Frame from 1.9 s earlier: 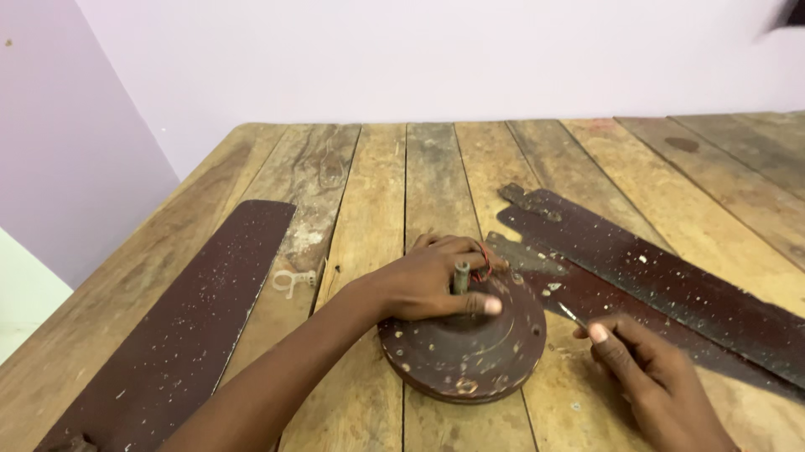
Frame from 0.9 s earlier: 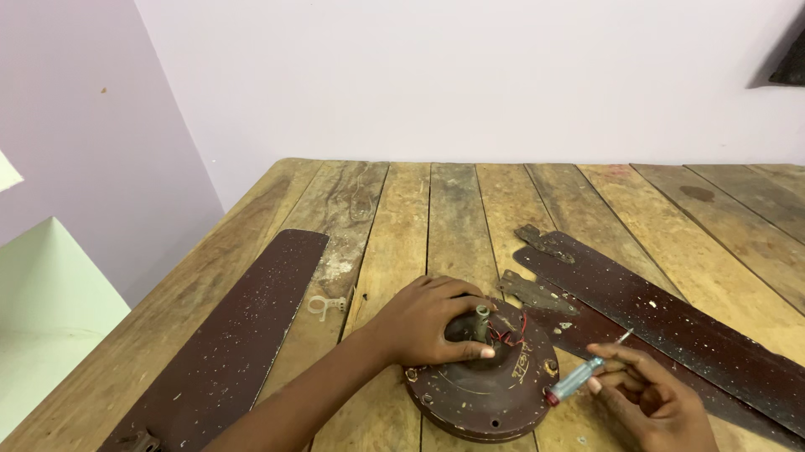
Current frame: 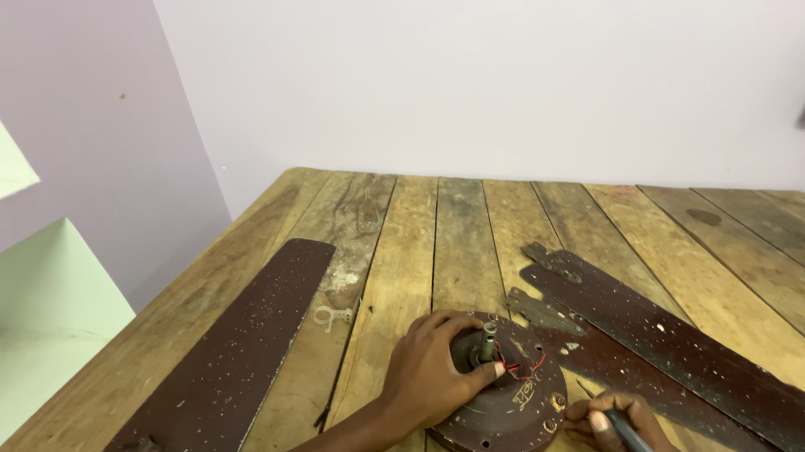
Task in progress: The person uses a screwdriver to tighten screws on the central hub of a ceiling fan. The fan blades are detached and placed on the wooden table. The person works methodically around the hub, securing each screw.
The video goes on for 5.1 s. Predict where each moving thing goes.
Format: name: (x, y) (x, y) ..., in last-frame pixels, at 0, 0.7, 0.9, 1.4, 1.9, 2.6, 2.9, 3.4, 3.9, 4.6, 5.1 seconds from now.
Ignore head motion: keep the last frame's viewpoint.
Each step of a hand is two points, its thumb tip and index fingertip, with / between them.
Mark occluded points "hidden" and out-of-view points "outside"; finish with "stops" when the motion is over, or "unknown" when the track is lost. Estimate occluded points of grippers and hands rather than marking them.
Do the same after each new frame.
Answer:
round maroon fan motor hub: (493, 383) (490, 384) (487, 375) (486, 379) (484, 357) stops
screwdriver with red cap: (614, 419) (605, 414) (621, 401) (609, 406) (593, 407) (610, 413) (621, 407) (614, 421) (596, 428) (594, 421) (606, 387)
left hand: (496, 373)/(474, 329) (497, 376)/(474, 333) (494, 369)/(474, 321) (487, 369)/(469, 327) (491, 349)/(474, 305) (494, 331)/(483, 291) (494, 329)/(484, 289) (490, 329)/(489, 296) (490, 328)/(488, 296) (492, 329)/(476, 297) (491, 329)/(476, 298)
right hand: (601, 411)/(598, 407) (591, 403)/(588, 403) (604, 396)/(593, 379) (596, 391)/(585, 384) (581, 400)/(566, 388) (583, 400)/(581, 393) (601, 395)/(590, 396) (590, 408)/(578, 404) (571, 415)/(568, 409) (572, 418)/(572, 408) (598, 386)/(593, 366)

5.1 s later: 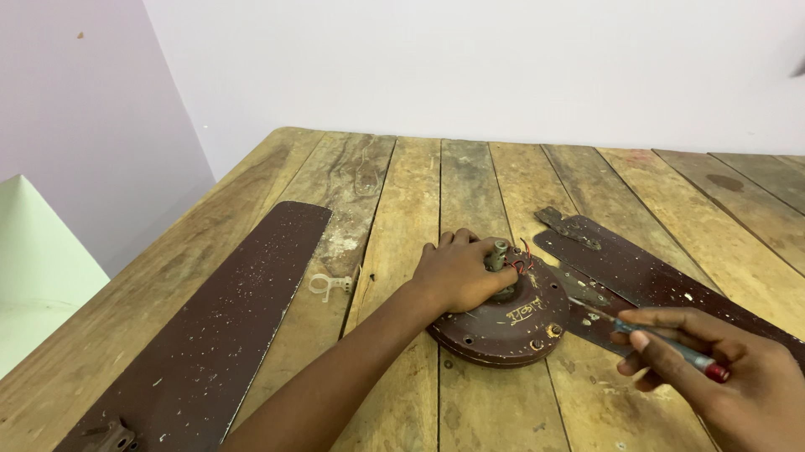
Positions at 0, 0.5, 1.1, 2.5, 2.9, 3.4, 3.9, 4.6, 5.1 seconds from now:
screwdriver with red cap: (648, 338) (634, 358) (636, 357) (618, 335) (622, 347) (628, 367) (627, 378) (630, 348) (634, 365)
left hand: (512, 279)/(491, 247) (514, 279)/(492, 245) (514, 280)/(492, 244) (514, 271)/(492, 258) (514, 269)/(492, 260) (514, 270)/(488, 262) (514, 269)/(485, 256) (515, 270)/(487, 266) (515, 269)/(490, 258)
right hand: (639, 337)/(631, 316) (638, 379)/(630, 359) (619, 360)/(634, 354) (612, 351)/(615, 348) (612, 363)/(611, 349) (608, 373)/(615, 364) (612, 381)/(615, 371) (597, 351)/(593, 340) (608, 366)/(611, 360)

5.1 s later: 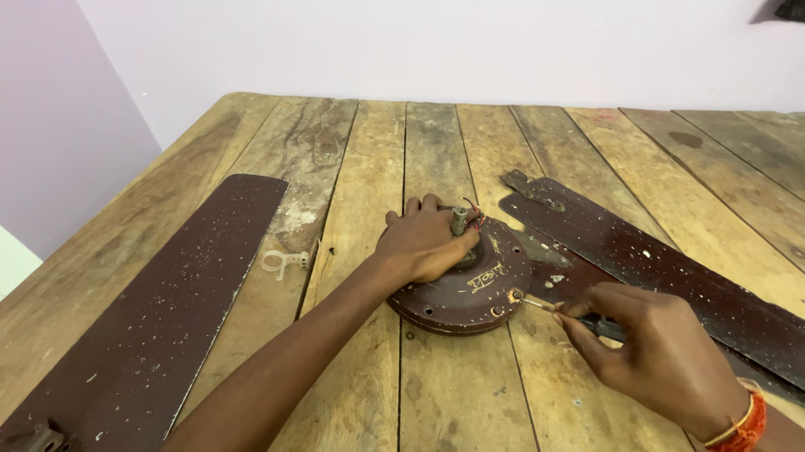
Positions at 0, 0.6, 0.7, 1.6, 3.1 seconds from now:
screwdriver with red cap: (591, 323) (582, 340) (581, 341) (592, 325) (569, 333)
left hand: (474, 234)/(450, 224) (473, 234)/(445, 230) (471, 235)/(445, 230) (468, 242)/(456, 239) (471, 238)/(448, 253)
right hand: (566, 325)/(570, 319) (562, 338)/(567, 326) (566, 341)/(566, 326) (572, 317)/(574, 308) (553, 338)/(551, 326)

